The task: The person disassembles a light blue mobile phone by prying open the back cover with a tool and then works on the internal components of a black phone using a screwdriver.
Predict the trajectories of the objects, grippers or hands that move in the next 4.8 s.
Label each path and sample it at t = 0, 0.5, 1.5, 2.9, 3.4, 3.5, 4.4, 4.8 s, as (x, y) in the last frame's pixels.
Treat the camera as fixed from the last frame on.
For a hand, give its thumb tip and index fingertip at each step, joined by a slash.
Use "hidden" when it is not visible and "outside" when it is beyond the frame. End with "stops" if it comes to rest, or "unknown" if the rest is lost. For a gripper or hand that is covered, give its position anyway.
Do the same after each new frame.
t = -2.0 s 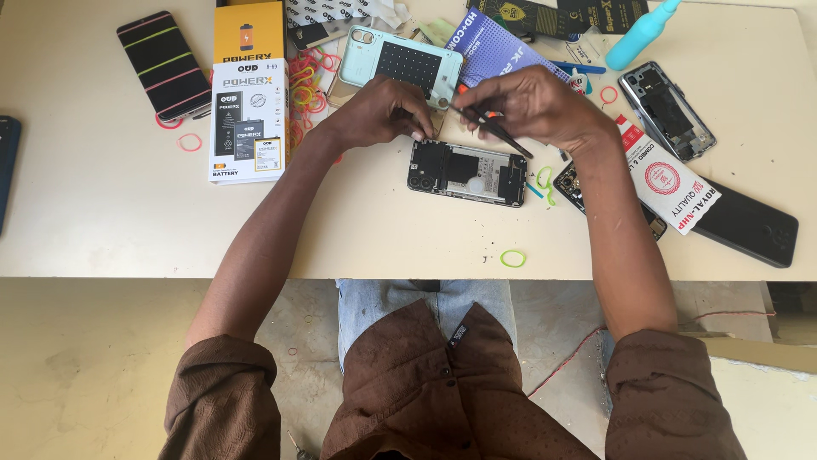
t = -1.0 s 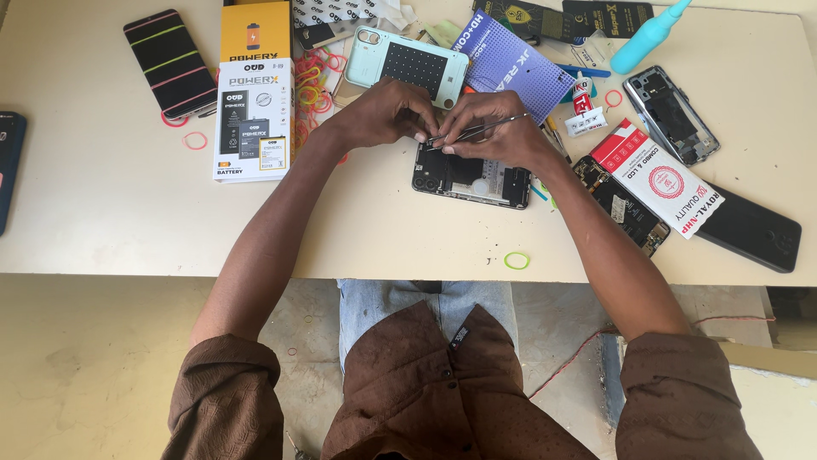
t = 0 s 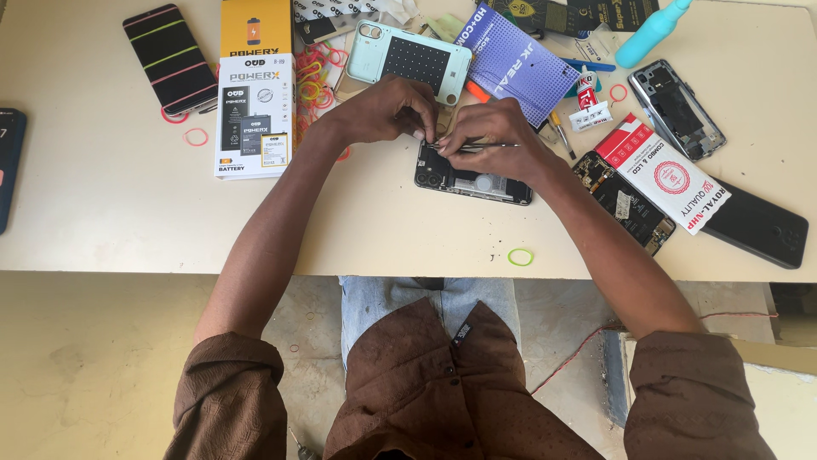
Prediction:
left hand: (420, 135)/(433, 139) (420, 139)/(433, 139) (422, 142)/(432, 139) (432, 149)/(428, 139) (425, 143)/(436, 139) (424, 144)/(435, 139) (431, 149)/(436, 139) (432, 140)/(437, 132)
right hand: (446, 157)/(450, 151) (445, 156)/(451, 151) (453, 153)/(460, 146) (488, 136)/(477, 118) (459, 148)/(455, 143) (458, 148)/(453, 144) (454, 155)/(449, 144) (456, 145)/(452, 134)

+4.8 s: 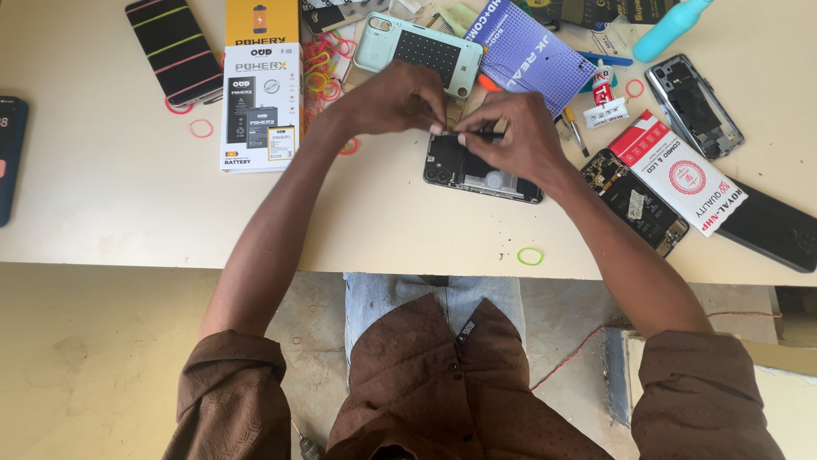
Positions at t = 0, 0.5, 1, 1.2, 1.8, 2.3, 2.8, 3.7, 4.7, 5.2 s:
black metal tweezers: (485, 134) (484, 85) (441, 54) (439, 53) (468, 51) (540, 110) (539, 143) stops
orange screwdriver with grey cap: (490, 84) (490, 84) (490, 84) (490, 84) (490, 84) (490, 84) (489, 85) (500, 67) (440, 93) (449, 89)
left hand: (438, 133)/(444, 125) (417, 45)/(418, 42) (389, 31)/(392, 25) (397, 44)/(400, 33) (393, 49)/(402, 43) (447, 103)/(448, 102) (433, 132)/(442, 122) (446, 108)/(444, 95) (432, 134)/(432, 127) (436, 136)/(433, 126)
right hand: (462, 138)/(459, 127) (466, 89)/(466, 79) (434, 59)/(429, 49) (433, 62)/(428, 48) (449, 58)/(445, 38) (517, 88)/(520, 77) (488, 95)/(497, 84) (482, 81)/(490, 66) (427, 105)/(442, 89) (431, 104)/(433, 87)

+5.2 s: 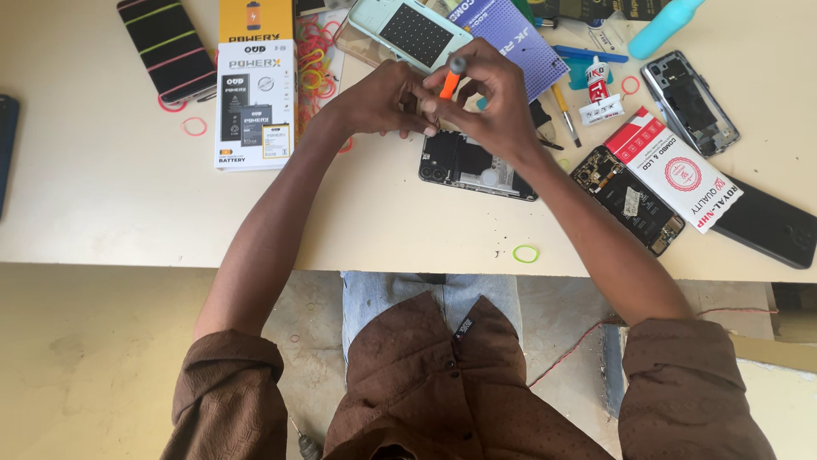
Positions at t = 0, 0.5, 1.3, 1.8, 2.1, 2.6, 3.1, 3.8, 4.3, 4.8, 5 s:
black metal tweezers: (544, 139) (544, 139) (544, 139) (544, 139) (544, 139) (544, 139) (544, 139) (544, 139) (503, 123) (508, 109) (533, 86)
orange screwdriver with grey cap: (448, 87) (437, 84) (442, 77) (436, 81) (436, 81) (445, 86) (436, 88) (489, 76) (457, 126) stops
right hand: (429, 102)/(432, 84) (431, 100)/(421, 71) (434, 88)/(437, 55) (430, 92)/(437, 60) (426, 101)/(433, 67) (424, 98)/(435, 55) (424, 97)/(435, 65) (486, 88)/(488, 64) (499, 128)/(492, 111) (480, 97)/(469, 88) (502, 78)/(501, 74)

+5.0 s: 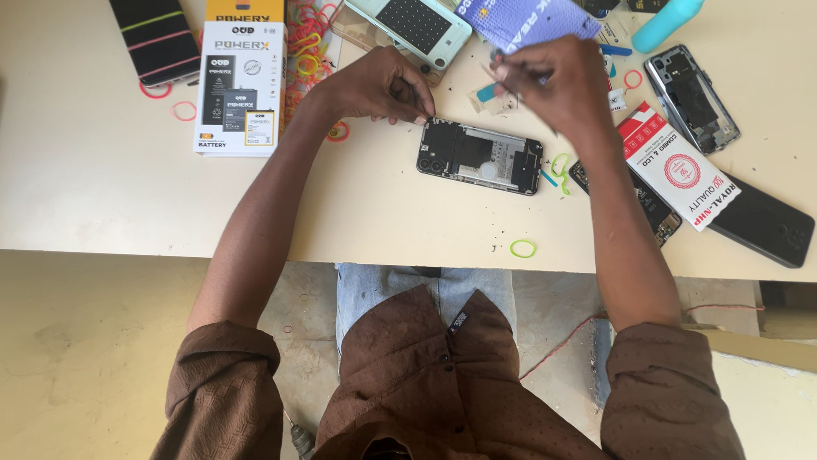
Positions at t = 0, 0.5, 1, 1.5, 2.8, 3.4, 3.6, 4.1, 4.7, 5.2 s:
black metal tweezers: (536, 77) (545, 82) (484, 111) (472, 119) (476, 109) (480, 101) (482, 96) (490, 81) (491, 89) (496, 89)
orange screwdriver with grey cap: (459, 119) (459, 119) (459, 119) (459, 119) (459, 119) (459, 119) (459, 119) (459, 119) (459, 119) (473, 102)
left hand: (424, 122)/(428, 114) (426, 121)/(428, 114) (422, 123)/(427, 115) (423, 122)/(428, 113) (426, 121)/(426, 112) (434, 102)/(433, 107) (433, 107)/(429, 109) (391, 25)/(390, 18) (389, 28)/(389, 23) (422, 102)/(433, 95)
right hand: (504, 69)/(502, 64) (535, 46)/(525, 57) (468, 124)/(457, 107) (467, 126)/(457, 114) (463, 114)/(453, 105) (467, 110)/(460, 95) (466, 104)/(461, 88) (465, 82)/(469, 60) (474, 92)/(476, 76) (461, 88)/(465, 78)

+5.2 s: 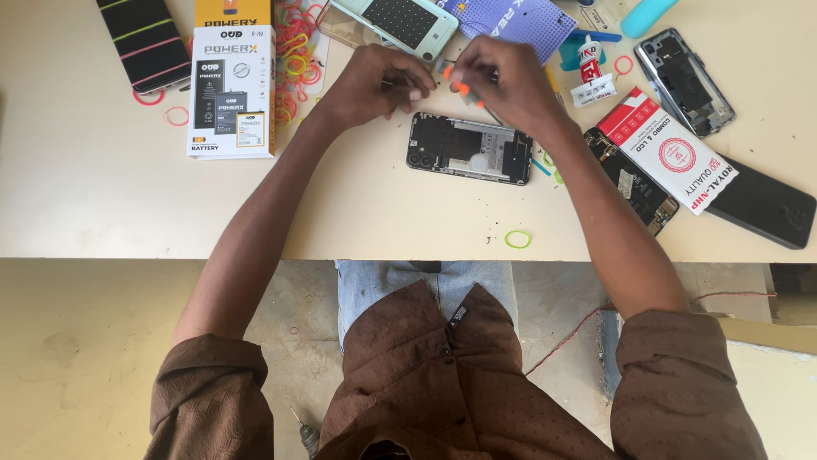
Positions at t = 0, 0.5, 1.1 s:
orange screwdriver with grey cap: (465, 91) (445, 54) (439, 65)
left hand: (416, 94)/(427, 87) (431, 100)/(438, 94) (431, 108)/(439, 96)
right hand: (456, 77)/(460, 68) (444, 58)/(446, 20) (436, 71)/(450, 47)

